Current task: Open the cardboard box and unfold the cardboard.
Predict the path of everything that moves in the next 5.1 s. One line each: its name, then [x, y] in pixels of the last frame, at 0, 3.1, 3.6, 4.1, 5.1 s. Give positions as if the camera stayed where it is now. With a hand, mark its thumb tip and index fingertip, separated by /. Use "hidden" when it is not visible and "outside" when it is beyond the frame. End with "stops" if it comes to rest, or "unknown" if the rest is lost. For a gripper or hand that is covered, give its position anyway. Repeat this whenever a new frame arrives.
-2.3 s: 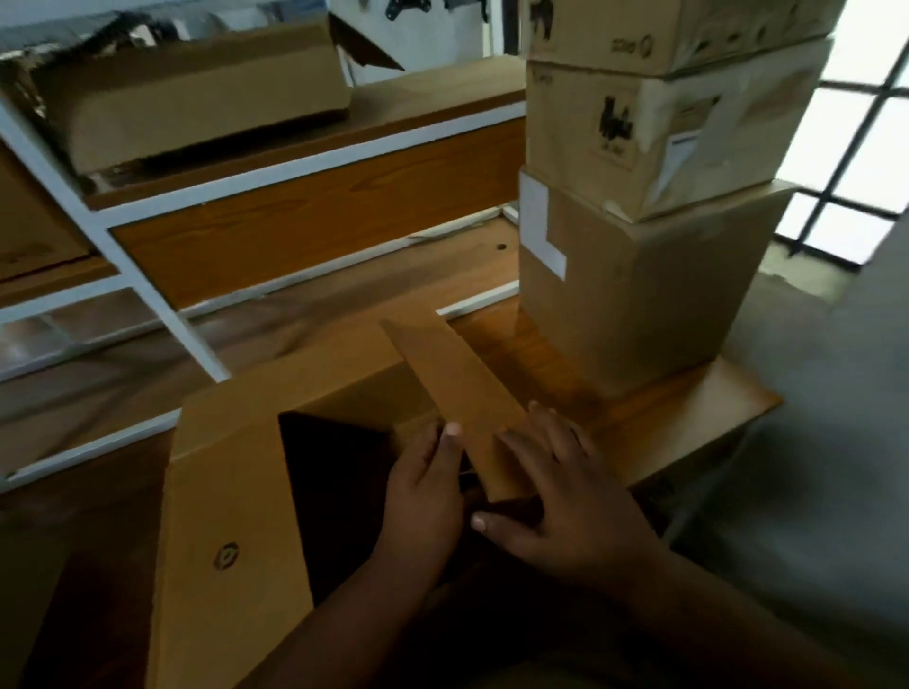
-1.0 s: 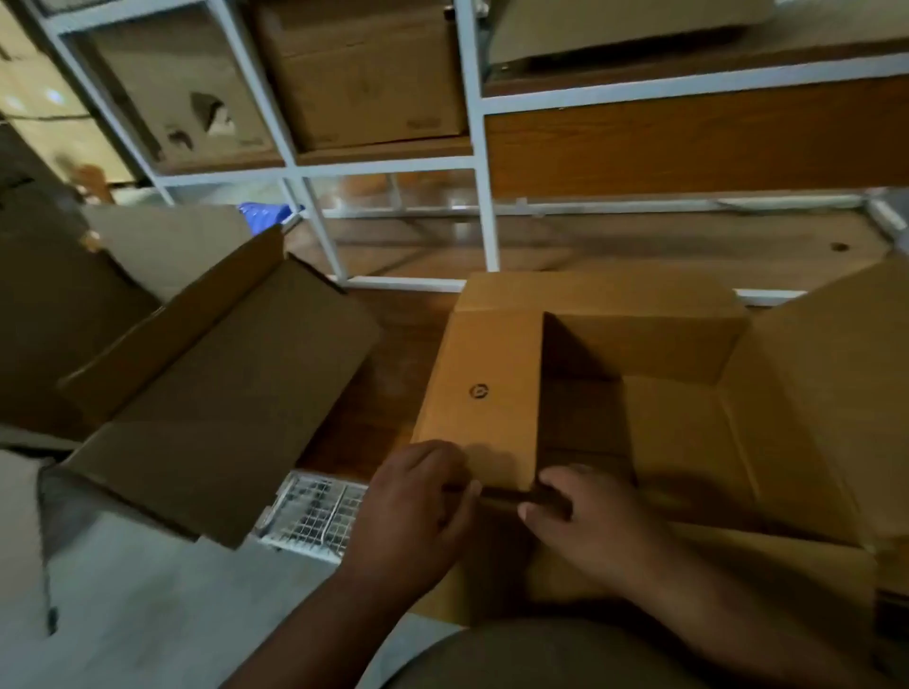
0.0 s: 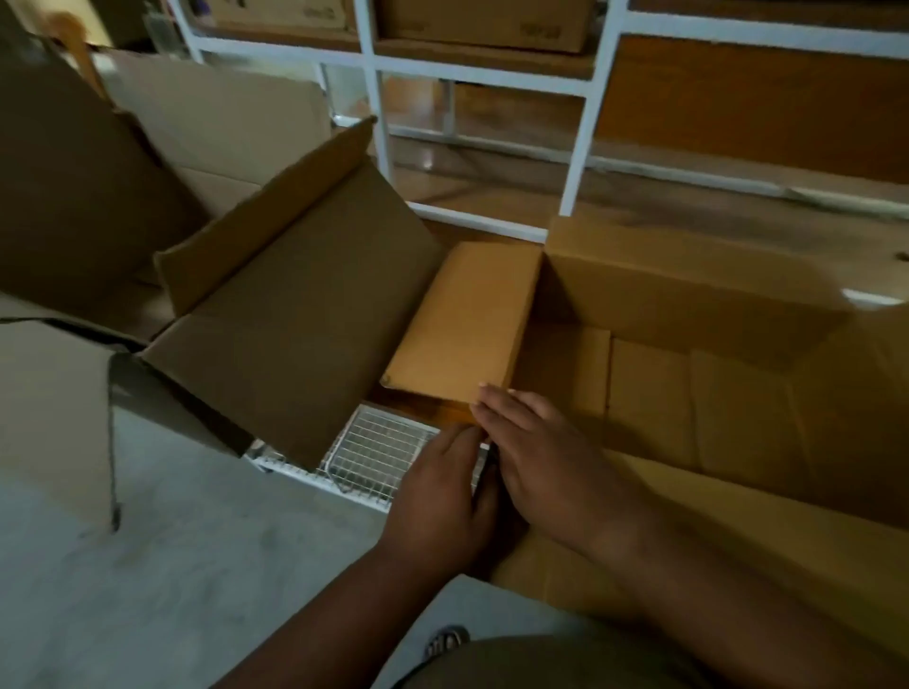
open brown cardboard box: [668, 405] outside outside outside [32, 187]
right hand: [496, 450]/[475, 400] outside outside [59, 13]/[81, 56] [184, 154]/[212, 136]

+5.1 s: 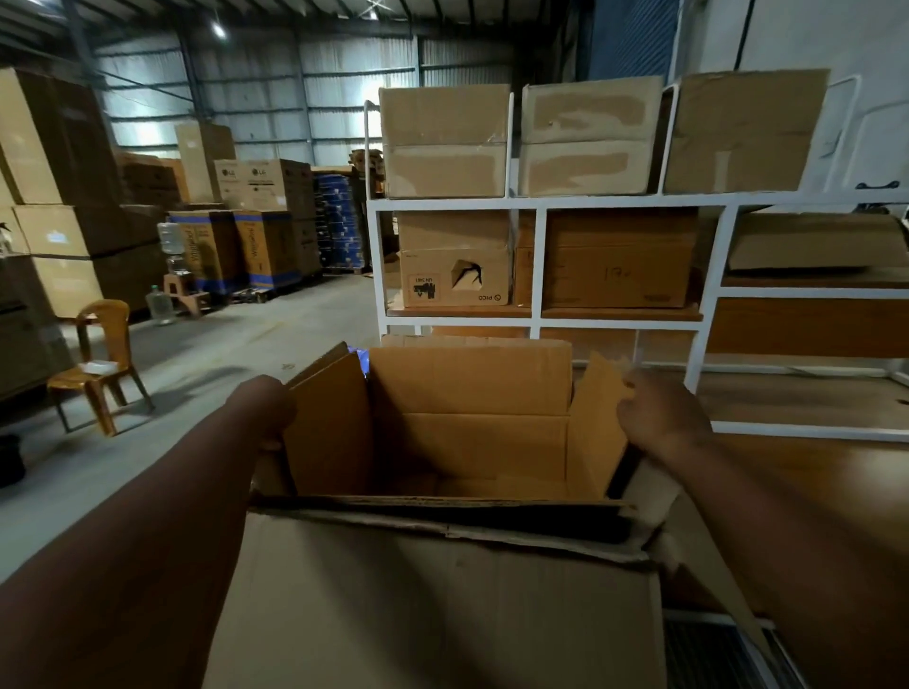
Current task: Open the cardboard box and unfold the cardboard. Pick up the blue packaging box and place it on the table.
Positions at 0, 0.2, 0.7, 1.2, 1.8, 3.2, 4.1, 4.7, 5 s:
left hand: [270, 417]/[274, 421] [277, 442]/[273, 442] [323, 452]/[309, 405] [670, 458]/[655, 444] outside outside outside outside outside
right hand: [627, 400]/[624, 386] [622, 436]/[613, 426] [609, 447]/[603, 415] [672, 451]/[678, 403] outside outside outside outside outside

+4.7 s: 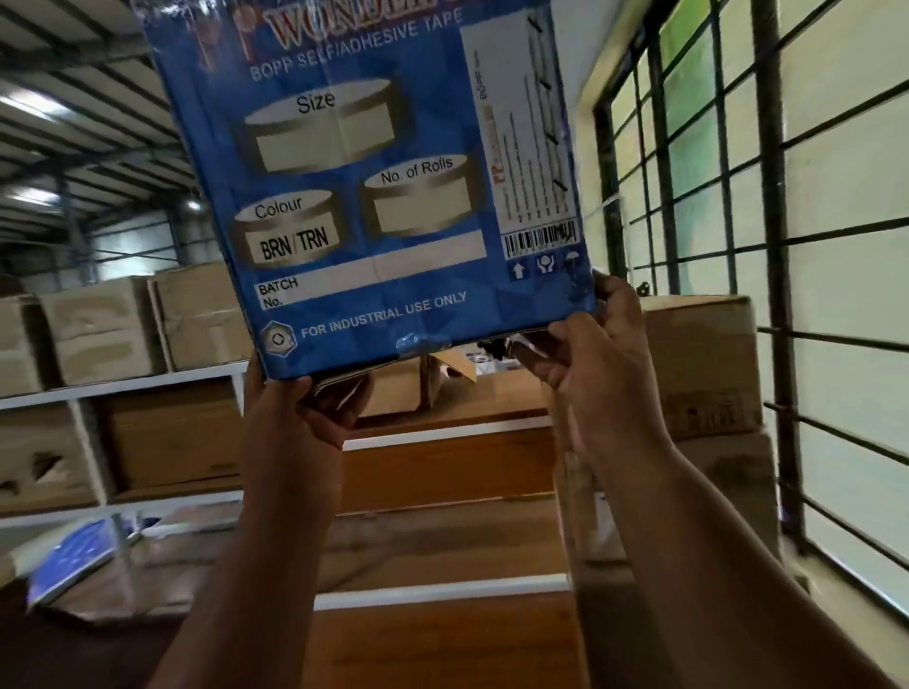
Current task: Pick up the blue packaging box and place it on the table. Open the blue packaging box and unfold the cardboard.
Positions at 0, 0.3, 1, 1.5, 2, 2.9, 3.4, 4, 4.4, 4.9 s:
blue Wonder 555 tape box: [376, 178] [292, 337] outside outside outside outside outside outside outside outside
left hand: [310, 370]/[296, 331] [154, 555]/[147, 498] outside outside outside/[121, 665] outside outside/[191, 620] outside outside [249, 598]/[262, 566]
right hand: [559, 322]/[571, 279] [383, 503]/[388, 464] outside outside outside outside/[205, 638] outside/[188, 637] outside outside [249, 593]/[270, 548]

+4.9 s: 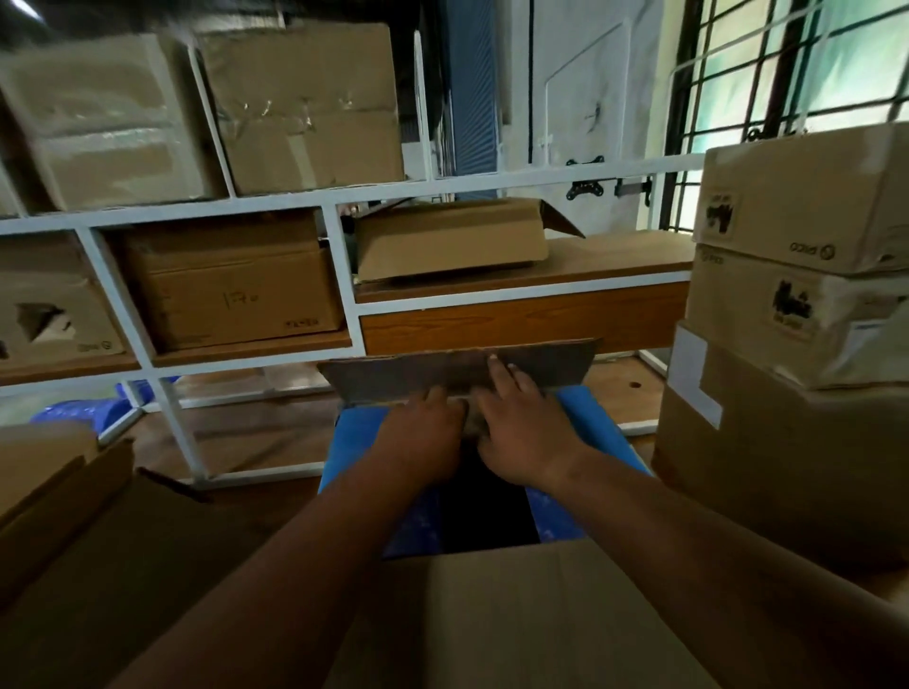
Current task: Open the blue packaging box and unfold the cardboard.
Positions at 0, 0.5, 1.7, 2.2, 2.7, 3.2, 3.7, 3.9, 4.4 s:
blue Wonder 555 tape box: [483, 526] [485, 541] [506, 520] [540, 533] [531, 548] [506, 559] [483, 563] [497, 565] [531, 591]
left hand: [464, 441]/[459, 412] [442, 449]/[446, 393] [656, 444]/[689, 457] [641, 575]/[644, 553] [366, 620]/[351, 605] [333, 650]/[323, 622] [339, 686]/[317, 649] [343, 662]/[322, 644] [296, 605]/[309, 629]
right hand: [474, 434]/[472, 392] [495, 435]/[503, 387] [709, 489]/[690, 504] [654, 535]/[656, 544] [409, 578]/[440, 547] [294, 627]/[287, 575] [320, 688]/[296, 618] [388, 684]/[363, 609] [662, 633]/[647, 623]

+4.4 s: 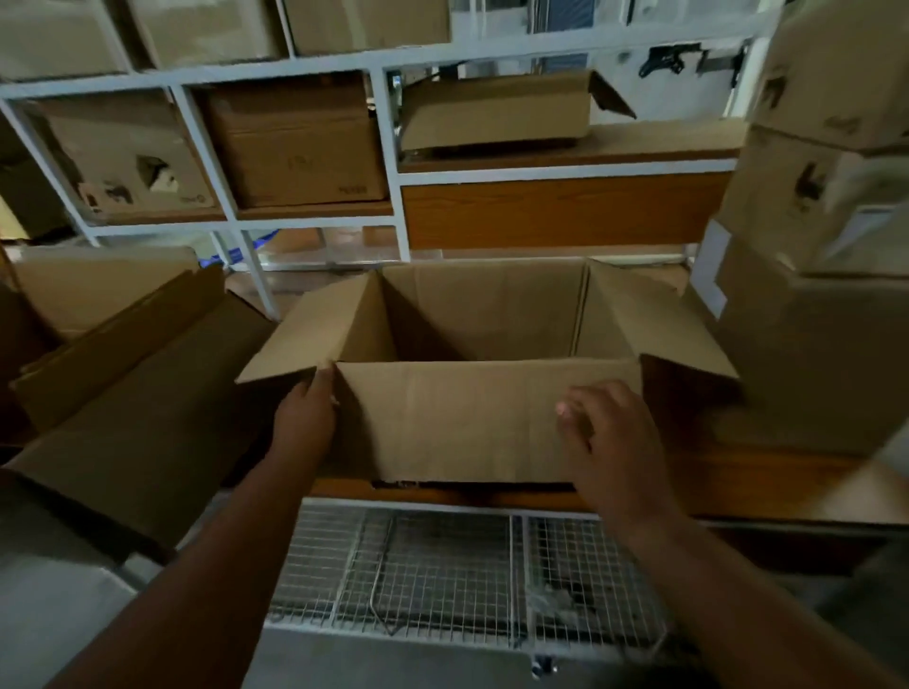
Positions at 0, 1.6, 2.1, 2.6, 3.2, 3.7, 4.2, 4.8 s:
blue Wonder 555 tape box: [486, 376] [483, 303] [432, 234] [74, 180] outside outside outside outside
left hand: [325, 361]/[335, 385] [319, 228]/[306, 253] [199, 80]/[208, 124] outside outside outside outside outside
right hand: [567, 403]/[563, 404] [643, 246]/[637, 267] [651, 125]/[642, 135] [257, 32]/[296, 70] outside outside [24, 349]/[18, 366] outside/[60, 336]

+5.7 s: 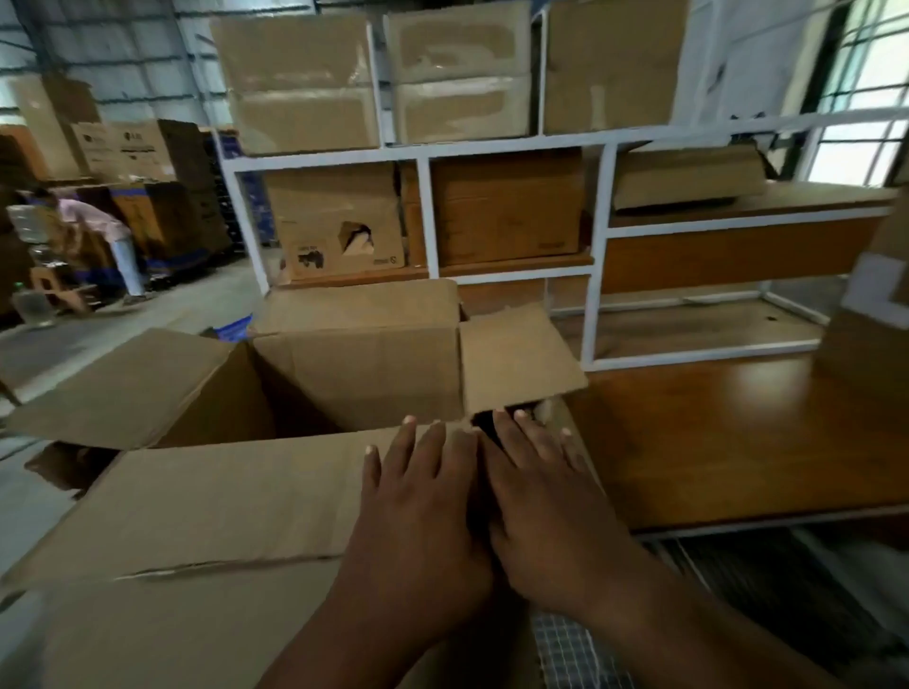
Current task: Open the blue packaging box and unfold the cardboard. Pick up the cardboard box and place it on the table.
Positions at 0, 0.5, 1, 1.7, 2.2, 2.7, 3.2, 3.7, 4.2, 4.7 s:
small Pico cardboard box with handling symbols: outside outside outside outside outside outside outside [906, 183] [810, 369] [799, 384]
left hand: [487, 519]/[484, 427] outside/[862, 363] outside outside outside outside outside outside [851, 384]/[815, 373] [824, 425]/[809, 395]
right hand: [477, 497]/[468, 420] [883, 465]/outside outside outside outside outside outside outside [901, 393]/outside [895, 420]/[893, 408]

